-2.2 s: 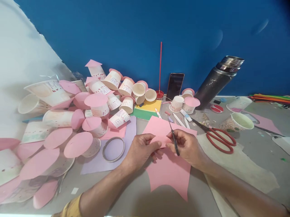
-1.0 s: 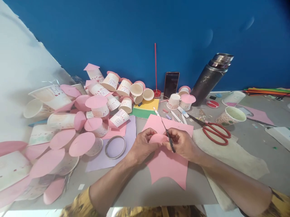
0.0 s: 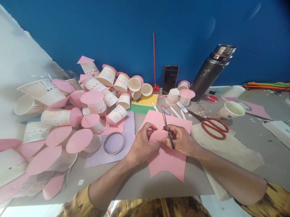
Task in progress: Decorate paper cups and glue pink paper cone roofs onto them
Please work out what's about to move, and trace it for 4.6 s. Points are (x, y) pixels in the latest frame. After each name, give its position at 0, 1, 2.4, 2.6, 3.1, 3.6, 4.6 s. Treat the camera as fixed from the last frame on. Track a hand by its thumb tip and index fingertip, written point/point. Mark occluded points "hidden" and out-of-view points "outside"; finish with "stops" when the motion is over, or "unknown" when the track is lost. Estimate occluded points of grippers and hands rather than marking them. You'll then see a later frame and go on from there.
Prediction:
small black-handled scissors: (168, 132) (172, 127) (170, 131) (170, 130) (165, 134) (161, 140) (162, 140)
pink paper circle: (158, 137) (157, 133) (156, 131) (156, 134) (138, 120) (143, 123) (142, 123)
left hand: (160, 142)/(156, 132) (154, 139)/(154, 132) (156, 133)/(156, 135) (156, 135)/(156, 137) (140, 121)/(141, 118) (144, 124)/(147, 121) (144, 125)/(147, 123)
right hand: (160, 143)/(165, 137) (168, 131)/(167, 126) (175, 134)/(168, 129) (173, 132)/(169, 127) (161, 143)/(164, 146) (156, 151)/(167, 153) (156, 148)/(168, 155)

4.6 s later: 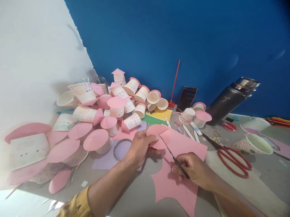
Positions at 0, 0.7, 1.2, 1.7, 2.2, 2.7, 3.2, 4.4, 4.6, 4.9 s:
small black-handled scissors: (174, 159) (178, 154) (162, 140) (161, 140) (160, 141) (177, 157) (174, 146) stops
pink paper circle: (158, 136) (155, 132) (176, 155) (176, 155) (174, 153) (171, 147) (172, 148) (171, 163) (170, 161) (168, 159)
left hand: (160, 138)/(162, 137) (157, 133)/(157, 135) (180, 158)/(177, 160) (176, 155)/(174, 160) (175, 155)/(173, 158) (171, 149)/(167, 152) (171, 150)/(166, 151) (173, 159)/(174, 151) (170, 157)/(173, 152) (170, 153)/(168, 151)
right hand: (168, 167)/(179, 178) (172, 163)/(186, 168) (178, 160)/(181, 165) (176, 158)/(178, 160) (180, 158)/(180, 161) (180, 152)/(181, 156) (178, 149)/(184, 155) (178, 163)/(185, 168) (175, 162)/(180, 165) (173, 158)/(180, 164)

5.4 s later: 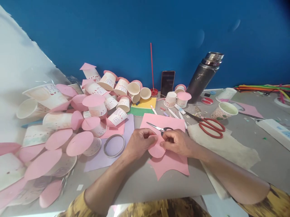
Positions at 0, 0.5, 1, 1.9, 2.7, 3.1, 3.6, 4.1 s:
left hand: (157, 138)/(156, 142) (156, 132)/(153, 138) (162, 136)/(157, 140) (162, 139)/(155, 144) (162, 141)/(156, 145) (161, 140)/(155, 144) stops
right hand: (163, 144)/(170, 145) (160, 140)/(164, 140) (164, 139)/(170, 142) (164, 141)/(167, 143) (163, 143)/(166, 145) (162, 139)/(166, 144) (163, 138)/(166, 142) (166, 136)/(164, 138)

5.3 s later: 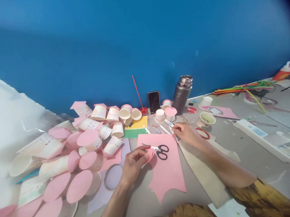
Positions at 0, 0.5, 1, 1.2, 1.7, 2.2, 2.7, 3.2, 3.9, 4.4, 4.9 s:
pink paper circle: (149, 155) (147, 153) (151, 155) (151, 157) (149, 158) (149, 157) (149, 160) stops
white glue tube: (169, 124) (168, 121) (160, 138) (157, 143) (155, 147) (154, 150) stops
right hand: (173, 129)/(172, 132) (168, 124)/(171, 124) (157, 142)/(158, 138) (155, 147)/(155, 143) (153, 150)/(153, 147) (152, 153)/(151, 149) (152, 155)/(151, 150) (152, 155)/(155, 150) (153, 153)/(160, 155) (154, 152)/(158, 153) (154, 152)/(153, 151)

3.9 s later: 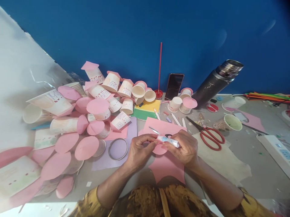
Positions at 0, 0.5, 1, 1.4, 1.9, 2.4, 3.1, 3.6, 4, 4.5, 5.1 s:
white glue tube: (168, 141) (167, 140) (166, 140) (164, 142) (166, 142) (165, 140) (174, 128) (179, 128) (178, 131) (171, 140) (175, 135)
left hand: (158, 141)/(159, 144) (158, 141)/(159, 143) (157, 141)/(159, 143) (156, 140)/(157, 142) (156, 141)/(158, 143) (156, 140)/(157, 142) (156, 139)/(152, 142) (156, 138)/(152, 142) (156, 141)/(155, 144) (160, 145)/(158, 147) (157, 146)/(152, 152)
right hand: (164, 141)/(171, 145) (164, 141)/(168, 142) (164, 141)/(164, 140) (168, 141)/(162, 140) (163, 142)/(166, 142) (162, 142)/(166, 141) (174, 134)/(174, 126) (182, 128)/(176, 128) (167, 138)/(168, 134) (161, 143)/(166, 146) (166, 137)/(168, 141)

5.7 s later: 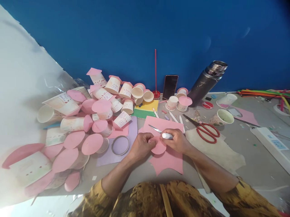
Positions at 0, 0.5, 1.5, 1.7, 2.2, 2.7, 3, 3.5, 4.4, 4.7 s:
pink paper circle: (159, 145) (157, 141) (151, 133) (151, 133) (154, 134) (156, 136) stops
white glue tube: (167, 136) (172, 135) (162, 132) (160, 135) (162, 134) (162, 132) (163, 132) (165, 132) (164, 131) (169, 123)
left hand: (156, 141)/(149, 146) (152, 130)/(159, 133) (154, 131)/(151, 128) (152, 132)/(152, 127) (154, 137)/(160, 129) (164, 146)/(161, 128) (163, 144)/(162, 128) (155, 141)/(158, 127) (153, 134)/(156, 133) (154, 135)/(156, 133)
right hand: (161, 138)/(161, 139) (162, 134)/(161, 136) (163, 134)/(159, 133) (159, 137)/(157, 134) (160, 134)/(160, 132) (162, 131)/(163, 135) (161, 134)/(161, 133) (161, 132)/(162, 132) (163, 131)/(162, 133) (167, 125)/(168, 125)

